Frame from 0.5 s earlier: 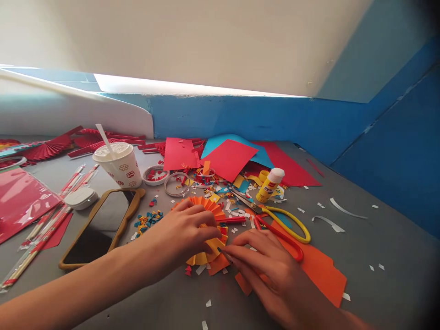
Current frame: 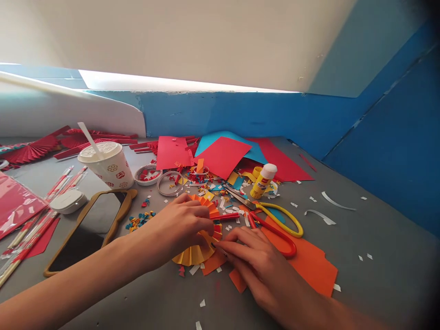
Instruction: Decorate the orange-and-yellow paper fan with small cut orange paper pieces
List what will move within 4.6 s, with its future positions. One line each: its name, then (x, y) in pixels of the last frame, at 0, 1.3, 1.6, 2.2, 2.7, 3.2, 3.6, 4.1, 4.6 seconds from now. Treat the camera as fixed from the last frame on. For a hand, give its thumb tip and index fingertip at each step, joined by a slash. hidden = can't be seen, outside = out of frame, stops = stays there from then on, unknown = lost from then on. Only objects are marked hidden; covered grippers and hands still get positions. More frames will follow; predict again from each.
left hand: (212, 238)/(210, 239) (213, 240)/(217, 243) (213, 241)/(217, 244) (212, 241)/(210, 248) (210, 242)/(211, 249) (212, 242)/(209, 247) (211, 241)/(207, 244) (210, 242)/(210, 241) (211, 242)/(206, 248)
right hand: (233, 252)/(209, 251) (234, 255)/(215, 257) (232, 254)/(214, 256) (232, 254)/(216, 259) (233, 249)/(221, 256) (231, 250)/(215, 249) (233, 253)/(213, 251) (234, 252)/(215, 253) (231, 250)/(218, 252)

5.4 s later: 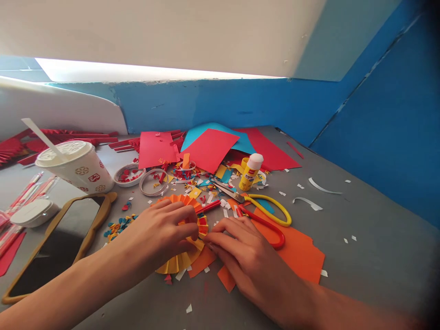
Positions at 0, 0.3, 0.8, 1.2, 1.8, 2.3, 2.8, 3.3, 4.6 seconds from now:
left hand: (196, 241)/(193, 239) (196, 244)/(191, 238) (195, 240)/(193, 241) (195, 237)/(191, 242) (198, 233)/(193, 239) (198, 232)/(194, 238) (198, 238)/(195, 237) (194, 236)/(192, 242) (197, 232)/(203, 217)
right hand: (222, 246)/(201, 244) (219, 246)/(204, 250) (218, 249)/(204, 252) (221, 250)/(206, 252) (228, 251)/(206, 251) (220, 245)/(206, 247) (221, 242)/(202, 247) (218, 242)/(204, 250) (220, 246)/(209, 252)

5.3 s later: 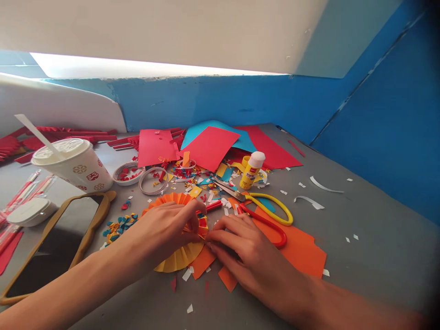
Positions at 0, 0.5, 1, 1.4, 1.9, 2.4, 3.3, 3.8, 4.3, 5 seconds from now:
left hand: (201, 235)/(203, 218) (192, 240)/(203, 223) (191, 242)/(202, 224) (192, 240)/(205, 224) (198, 238)/(196, 242) (199, 243)/(202, 240) (194, 240)/(198, 249) (193, 239)/(200, 243) (191, 239)/(201, 246) (187, 238)/(197, 243)
right hand: (214, 244)/(203, 245) (209, 258)/(208, 246) (208, 263)/(199, 236) (207, 262)/(201, 245) (212, 257)/(195, 237) (220, 247)/(200, 243) (235, 243)/(198, 240) (234, 246)/(197, 240) (232, 246)/(196, 240) (231, 247)/(196, 239)

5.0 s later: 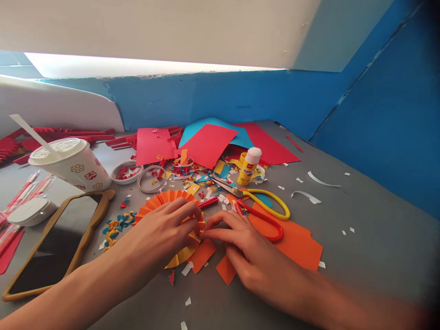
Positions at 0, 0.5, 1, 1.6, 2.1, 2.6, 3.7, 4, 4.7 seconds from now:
orange-and-yellow paper fan: (170, 225) (170, 226) (169, 227) (169, 229) (169, 228) (170, 227) (170, 233) (170, 231) (166, 236)
left hand: (185, 234)/(195, 239) (191, 235)/(196, 242) (191, 235)/(197, 241) (193, 232)/(200, 242) (190, 235)/(200, 237) (186, 233)/(197, 238) (190, 234)/(193, 233) (194, 236)/(197, 233) (198, 237)/(199, 228)
right hand: (228, 242)/(194, 235) (230, 243)/(194, 236) (232, 242)/(196, 237) (230, 243)/(195, 235) (232, 240)/(198, 234) (231, 240)/(199, 234) (219, 235)/(199, 232) (211, 240)/(201, 235) (210, 246)/(199, 246)

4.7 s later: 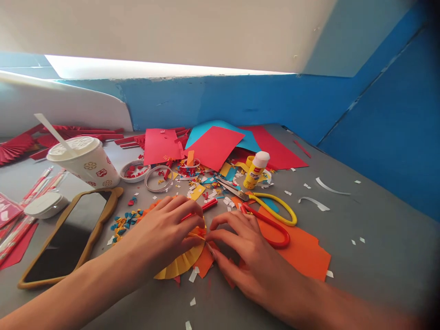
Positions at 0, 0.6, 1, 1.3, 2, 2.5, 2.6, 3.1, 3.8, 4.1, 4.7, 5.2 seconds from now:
orange-and-yellow paper fan: (173, 236) (171, 238) (172, 236) (180, 226) (181, 212) (176, 217) stops
left hand: (204, 238)/(204, 230) (204, 236)/(202, 236) (200, 235)/(201, 235) (198, 239)/(206, 230) (180, 209)/(177, 205) (148, 193)/(172, 194) (148, 194)/(169, 193) (153, 244)/(161, 237) (111, 223)/(121, 226) (113, 250)/(119, 238) (118, 245)/(122, 247) (126, 253)/(127, 245)
right hand: (216, 247)/(205, 247) (222, 237)/(205, 227) (224, 231)/(209, 222) (225, 228)/(212, 211) (227, 213)/(214, 210) (225, 220)/(213, 221) (225, 222)/(214, 223) (213, 288)/(195, 269) (219, 273)/(194, 270) (219, 269)/(195, 266) (225, 244)/(206, 235) (244, 293)/(229, 272)

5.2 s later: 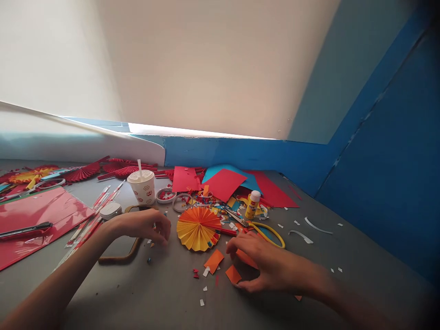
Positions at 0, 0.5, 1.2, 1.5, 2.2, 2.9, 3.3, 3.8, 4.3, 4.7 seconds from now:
red-and-yellow-handled scissors: (250, 225) (250, 225) (250, 225) (250, 225) (250, 225) (249, 225) (243, 212) (243, 224) (245, 223) (242, 226)
left hand: (167, 244)/(165, 242) (184, 216)/(186, 221) (168, 200)/(169, 195) (171, 200)/(172, 193) (179, 190)/(179, 183) (195, 196)/(196, 199) (201, 202)/(201, 205) (210, 197)/(210, 195) (229, 190)/(231, 188) (230, 200)/(230, 198)
right hand: (242, 281)/(232, 262) (239, 277)/(238, 274) (228, 252)/(222, 253) (229, 255)/(220, 255) (238, 239)/(228, 236) (261, 238)/(259, 231) (239, 220)/(239, 213) (240, 251)/(234, 233) (241, 263)/(231, 225) (241, 258)/(229, 220)

